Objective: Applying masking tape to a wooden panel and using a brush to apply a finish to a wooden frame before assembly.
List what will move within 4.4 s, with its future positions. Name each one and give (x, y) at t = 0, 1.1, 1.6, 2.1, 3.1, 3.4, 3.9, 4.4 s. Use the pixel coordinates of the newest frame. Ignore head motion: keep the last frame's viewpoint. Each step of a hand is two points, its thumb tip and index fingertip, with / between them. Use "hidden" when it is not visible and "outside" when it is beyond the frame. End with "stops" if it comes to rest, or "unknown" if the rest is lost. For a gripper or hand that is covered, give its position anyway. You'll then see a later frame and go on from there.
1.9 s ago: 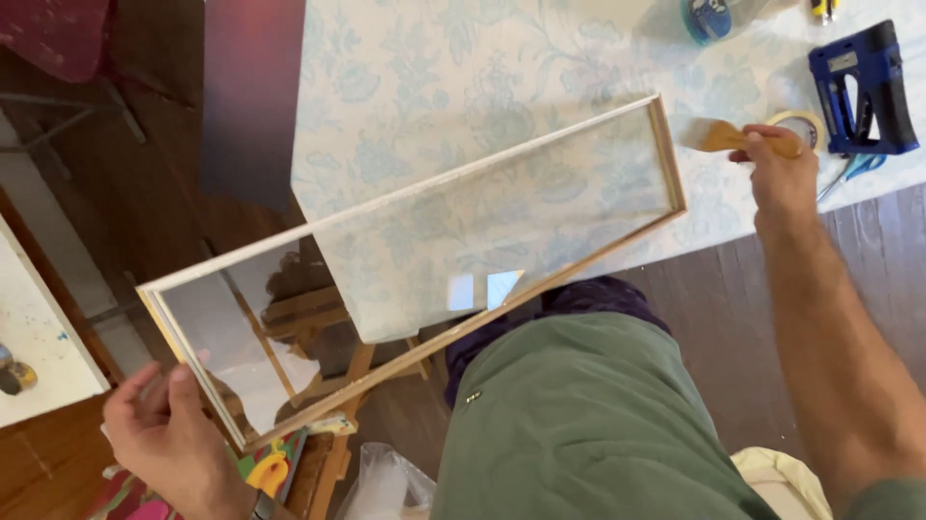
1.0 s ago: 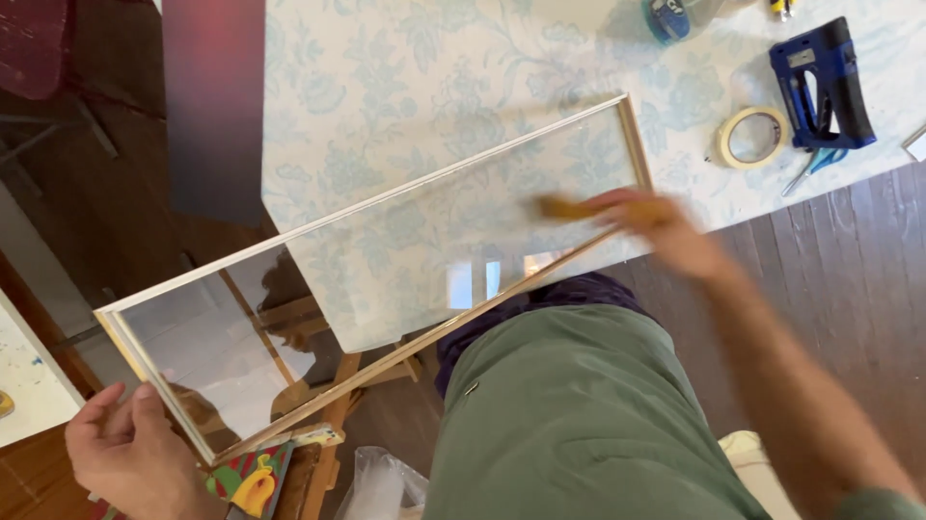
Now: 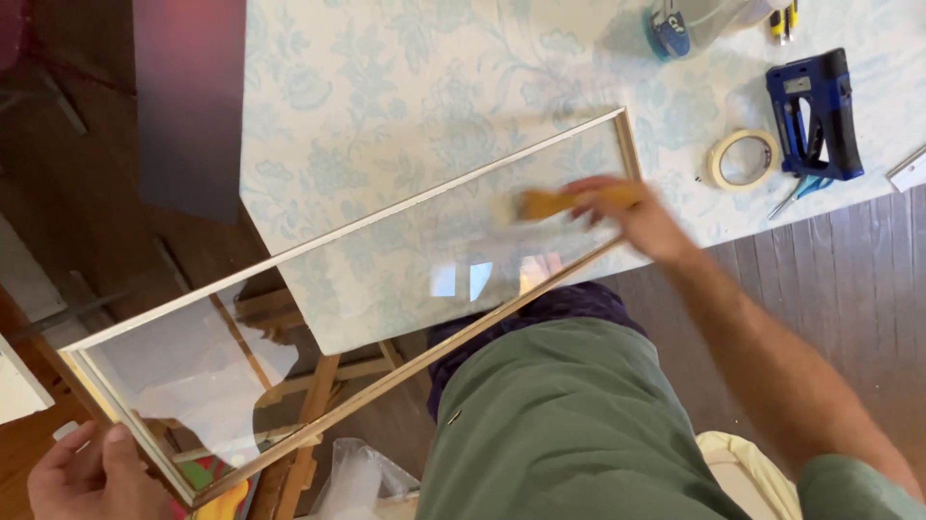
long wooden frame with glass: (362, 300) (385, 293) (387, 293) (393, 294) (419, 259) (457, 236) (451, 224) (435, 229)
flat brush with yellow handle: (553, 202) (623, 246) (676, 216) (704, 142) (692, 155) stops
long red gradient panel with taped brown back: (190, 94) (190, 94) (190, 94) (190, 94) (190, 94) (190, 94) (190, 94) (169, 50)
left hand: (113, 423)/(88, 433) (135, 425)/(112, 434) (147, 422)/(130, 423) (152, 413)/(137, 419) (205, 378)/(203, 369) (271, 313)/(266, 312) (284, 288)/(295, 296) (157, 211)/(204, 203)
right hand: (591, 196)/(574, 190) (647, 262)/(636, 274) (681, 230)/(656, 233) (691, 154)/(674, 148) (658, 204)/(650, 176) (657, 204)/(664, 183) (668, 204)/(704, 177) (576, 331)/(584, 331)

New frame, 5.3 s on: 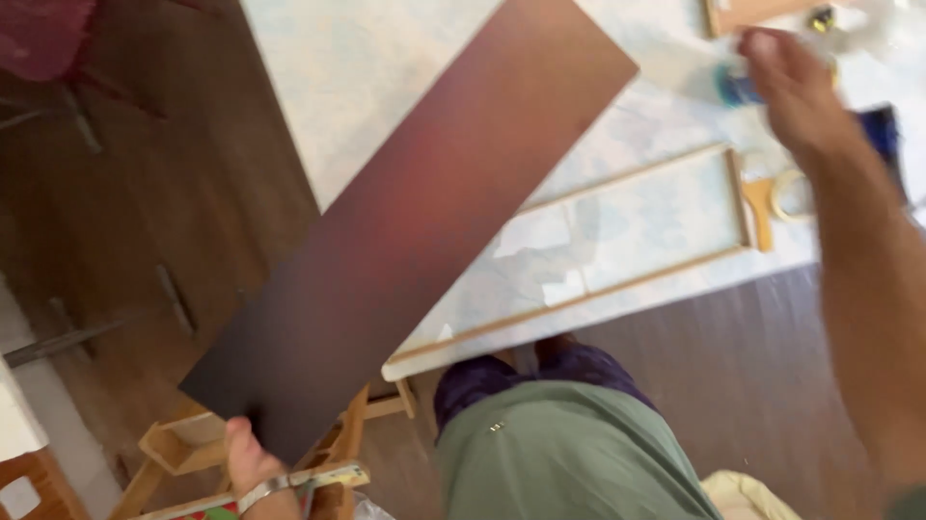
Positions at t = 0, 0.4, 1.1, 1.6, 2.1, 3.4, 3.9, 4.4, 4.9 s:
long wooden frame with glass: (579, 254) (579, 254) (579, 254) (579, 254) (579, 254) (567, 260) (574, 256) (568, 258) (548, 264)
flat brush with yellow handle: (757, 195) (757, 195) (757, 195) (757, 195) (757, 195) (757, 195) (757, 195) (773, 186) (815, 187)
long red gradient panel with taped brown back: (412, 224) (538, 315) (616, 334) (583, 277) (567, 264) (557, 262) (567, 260) (566, 260) (546, 266)
blue staple gun: (883, 152) (883, 152) (883, 152) (883, 152) (883, 152) (883, 152) (883, 152) (883, 152) (852, 164)
left hand: (244, 415)/(253, 398) (277, 417)/(290, 409) (353, 432)/(341, 408) (369, 362)/(360, 349) (373, 343)/(362, 333) (384, 351)/(358, 347) (369, 350)/(363, 341) (375, 339)/(368, 334) (378, 335)/(364, 334)
right hand: (761, 48)/(743, 48) (764, 191)/(753, 201) (832, 277)/(827, 246) (752, 219)/(742, 214) (741, 218)/(743, 196) (732, 250)/(739, 223) (742, 235)/(754, 214) (783, 216)/(786, 205) (857, 178)/(871, 174)

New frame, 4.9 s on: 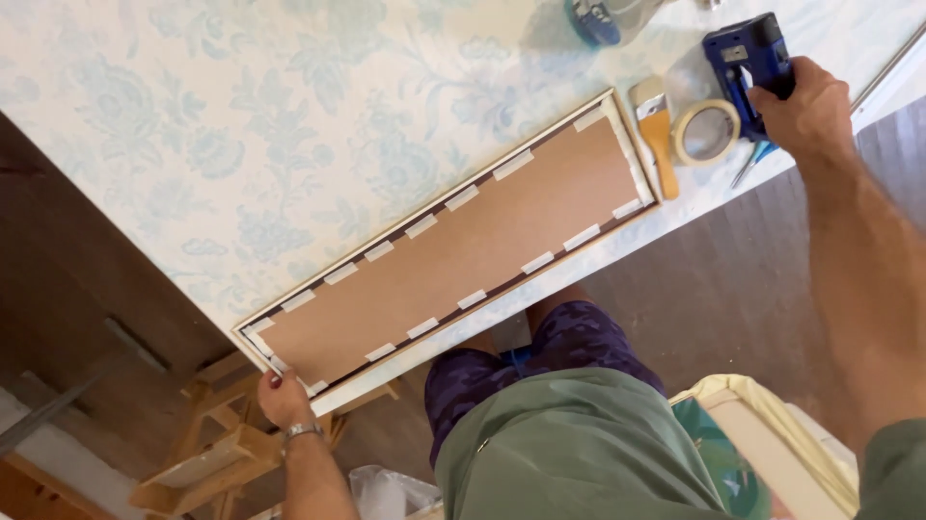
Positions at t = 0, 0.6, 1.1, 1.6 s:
long wooden frame with glass: (456, 246) (481, 233) stops
long red gradient panel with taped brown back: (456, 247) (481, 235) stops
blue staple gun: (752, 72) (880, 165) (786, 336) (678, 306)
thin tape roll: hidden outside outside (348, 256)
left hand: (287, 369)/(275, 370) (578, 181)/(576, 167) (746, 56)/(737, 56) (387, 294)/(385, 274)
right hand: (760, 89)/(780, 78) (870, 181)/(871, 160) (787, 335)/(782, 324) (669, 316)/(678, 311)

